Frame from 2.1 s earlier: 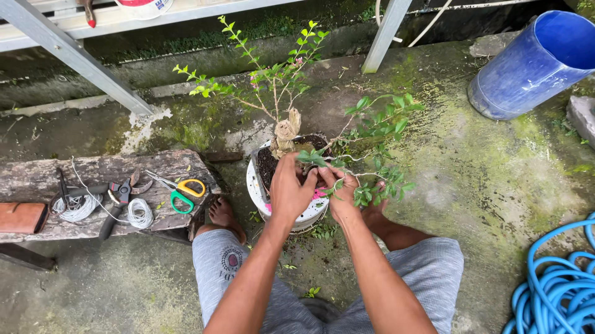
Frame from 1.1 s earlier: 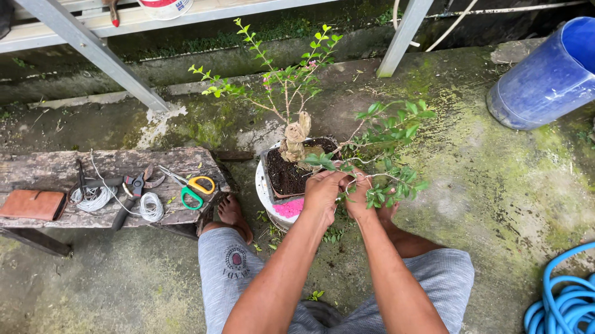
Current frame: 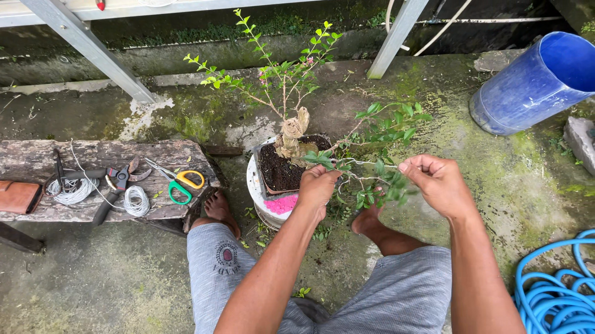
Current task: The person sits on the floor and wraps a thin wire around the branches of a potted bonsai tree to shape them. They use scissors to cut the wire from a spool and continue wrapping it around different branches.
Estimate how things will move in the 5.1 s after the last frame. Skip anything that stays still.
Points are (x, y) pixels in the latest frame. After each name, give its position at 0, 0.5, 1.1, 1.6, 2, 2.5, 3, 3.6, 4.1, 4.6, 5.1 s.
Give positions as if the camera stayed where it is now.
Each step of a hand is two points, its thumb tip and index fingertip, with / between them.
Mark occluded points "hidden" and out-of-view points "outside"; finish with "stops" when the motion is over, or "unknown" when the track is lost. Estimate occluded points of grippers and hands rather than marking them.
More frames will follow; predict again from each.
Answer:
thin silver wire piece: (370, 163) (360, 160) (357, 172) (330, 189) (321, 186) (330, 189) (353, 177) (373, 166) (362, 185) (353, 192) (336, 182)
left hand: (339, 176)/(339, 172) (338, 169)/(342, 166) (346, 169)/(347, 162) (339, 168)/(343, 163) (339, 166)/(344, 163) (337, 170)/(343, 167) (340, 170)/(341, 165) (341, 173)/(342, 165) (342, 171)/(345, 166) (340, 172)/(343, 167) (339, 173)/(340, 167)
right hand: (404, 168)/(401, 169) (389, 160)/(387, 161) (377, 177)/(373, 180) (326, 217)/(320, 208) (309, 212)/(305, 202) (317, 198)/(316, 199) (360, 203)/(359, 200) (401, 170)/(402, 169) (380, 204)/(380, 204) (365, 213)/(363, 217) (320, 214)/(318, 209)

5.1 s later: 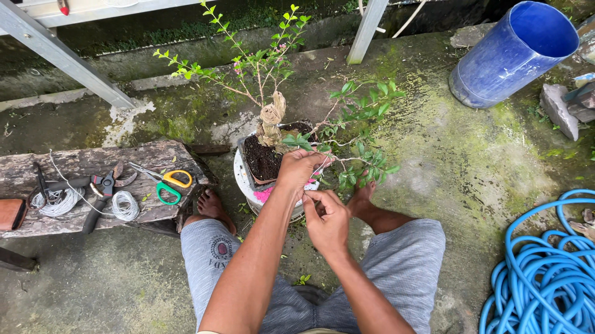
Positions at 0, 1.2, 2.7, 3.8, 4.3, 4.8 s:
thin silver wire piece: (321, 167) (328, 168) (306, 170) (309, 169) (307, 169) (329, 165)
left hand: (324, 158)/(325, 152) (325, 152)/(327, 149) (325, 150)/(325, 148) (321, 170)/(330, 153) (317, 167)/(328, 152) (325, 169)/(329, 154)
right hand: (308, 198)/(304, 194) (321, 187)/(320, 184) (288, 188)/(290, 186) (292, 190)/(292, 184) (292, 188)/(293, 184) (325, 168)/(318, 165)

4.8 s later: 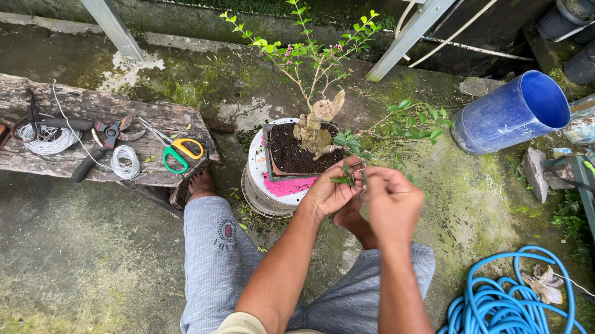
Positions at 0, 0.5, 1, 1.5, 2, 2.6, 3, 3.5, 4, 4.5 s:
thin silver wire piece: (363, 172) (388, 165) (357, 182) (371, 176) (378, 173) (368, 169) (362, 174) (364, 174) (352, 166) (355, 172)
left hand: (350, 174)/(357, 160) (357, 154)/(355, 155) (356, 156)/(355, 155) (356, 160)/(355, 157) (356, 161)/(355, 159) (355, 154)/(357, 154) (357, 155)/(359, 153) (359, 154)/(360, 154) (357, 155)/(356, 156) (353, 161)/(357, 156)
right hand: (371, 173)/(365, 169) (417, 173)/(413, 173) (355, 200)/(351, 207) (395, 197)/(390, 202) (414, 188)/(406, 180) (380, 179)/(372, 172) (364, 201)/(360, 196) (363, 201)/(359, 191) (328, 190)/(328, 183) (334, 183)/(333, 181)

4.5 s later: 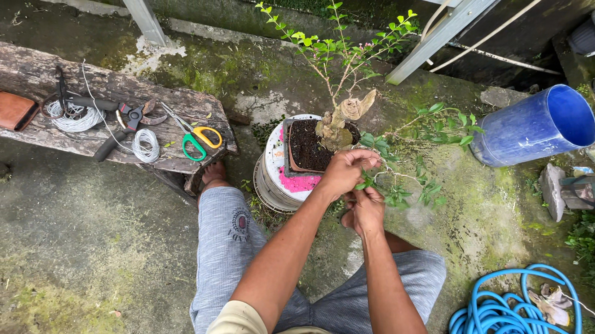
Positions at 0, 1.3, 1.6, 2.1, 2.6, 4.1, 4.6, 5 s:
thin silver wire piece: (377, 175) (401, 173) (408, 171) (411, 170) (415, 165) (409, 169) (408, 168) (392, 178)
right hand: (352, 185)/(352, 182) (419, 182)/(422, 173) (431, 184)/(438, 176) (438, 182)/(441, 172) (451, 172)/(445, 164) (444, 179)/(440, 173) (441, 179)/(431, 176) (400, 207)/(398, 207)

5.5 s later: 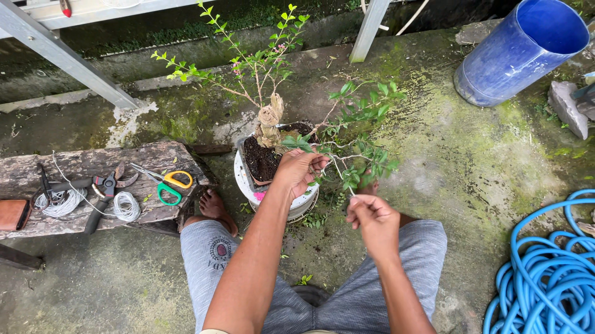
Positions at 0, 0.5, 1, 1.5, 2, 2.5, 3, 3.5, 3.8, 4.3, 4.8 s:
thin silver wire piece: (341, 175) (344, 164) (357, 149) (354, 150) (346, 153) (340, 154) (350, 157) (351, 162) (345, 163) (341, 174) (353, 166)
left hand: (323, 152)/(321, 150) (324, 153)/(321, 151) (331, 149)/(329, 149) (336, 152)/(330, 151) (331, 154)/(329, 151) (335, 154)/(330, 151) (336, 156)/(329, 155) (335, 156)/(330, 155) (335, 158)/(331, 157) (335, 154)/(332, 153) (317, 150)/(331, 151)
right hand: (354, 201)/(353, 201) (365, 179)/(363, 177) (384, 143)/(379, 139) (375, 146)/(369, 143) (350, 156)/(347, 145) (348, 150)/(345, 150) (376, 156)/(362, 156) (371, 175)/(364, 169) (354, 189)/(354, 182) (340, 196)/(341, 189) (369, 183)/(367, 176)

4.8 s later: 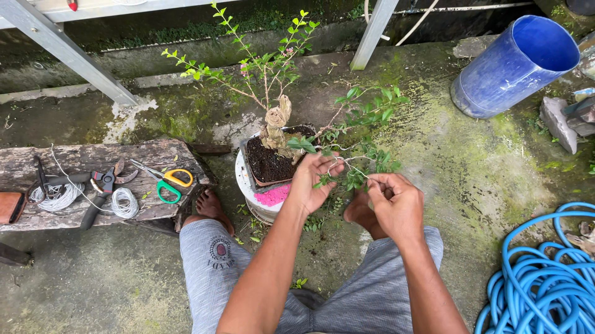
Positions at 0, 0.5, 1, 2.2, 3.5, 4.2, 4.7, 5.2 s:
thin silver wire piece: (355, 169) (362, 173) (361, 167) (349, 163) (355, 171) (357, 173) (350, 174) (343, 183)
left hand: (321, 152)/(334, 154) (347, 165)/(345, 162) (348, 166)/(345, 163) (349, 167)/(344, 165) (349, 171)/(346, 163) (350, 171)/(346, 165) stops
right hand: (371, 186)/(368, 180) (378, 185)/(375, 178) (379, 176)/(372, 170) (355, 175)/(352, 169) (369, 171)/(366, 172) (369, 175)/(369, 176) (358, 180)/(357, 182) (344, 194)/(343, 200)

